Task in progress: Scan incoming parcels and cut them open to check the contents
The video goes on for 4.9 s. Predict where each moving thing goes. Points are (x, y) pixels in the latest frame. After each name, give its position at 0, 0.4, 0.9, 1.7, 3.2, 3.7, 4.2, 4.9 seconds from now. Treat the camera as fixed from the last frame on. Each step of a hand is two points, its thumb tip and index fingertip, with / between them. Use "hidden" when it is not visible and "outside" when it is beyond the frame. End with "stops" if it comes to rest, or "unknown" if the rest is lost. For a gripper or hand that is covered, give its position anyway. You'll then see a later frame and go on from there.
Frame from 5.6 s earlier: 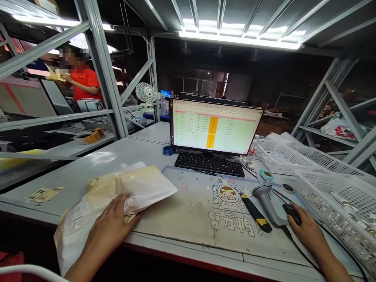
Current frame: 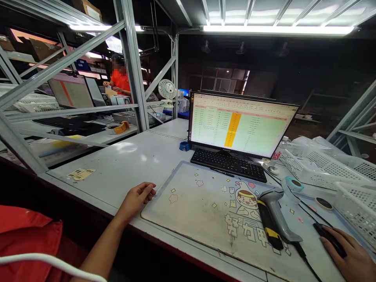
right hand: (322, 239)/(321, 228) (323, 238)/(322, 227) (323, 238)/(322, 227) (327, 238)/(326, 224) (332, 239)/(333, 227) (332, 242)/(327, 222) (330, 240)/(330, 225) (331, 241)/(333, 230)

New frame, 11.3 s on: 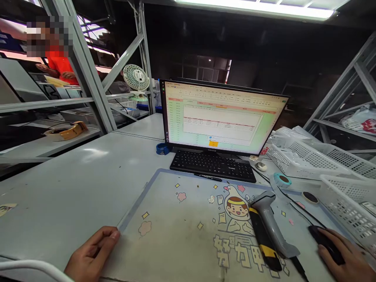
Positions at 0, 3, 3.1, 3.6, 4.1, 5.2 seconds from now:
black computer mouse: (326, 243) (323, 238) (323, 238) (323, 238) (323, 236) (307, 225)
right hand: (320, 245)/(318, 231) (323, 239)/(319, 226) (323, 239)/(319, 226) (322, 238)/(319, 226) (323, 238)/(318, 226) (307, 228)/(303, 214)

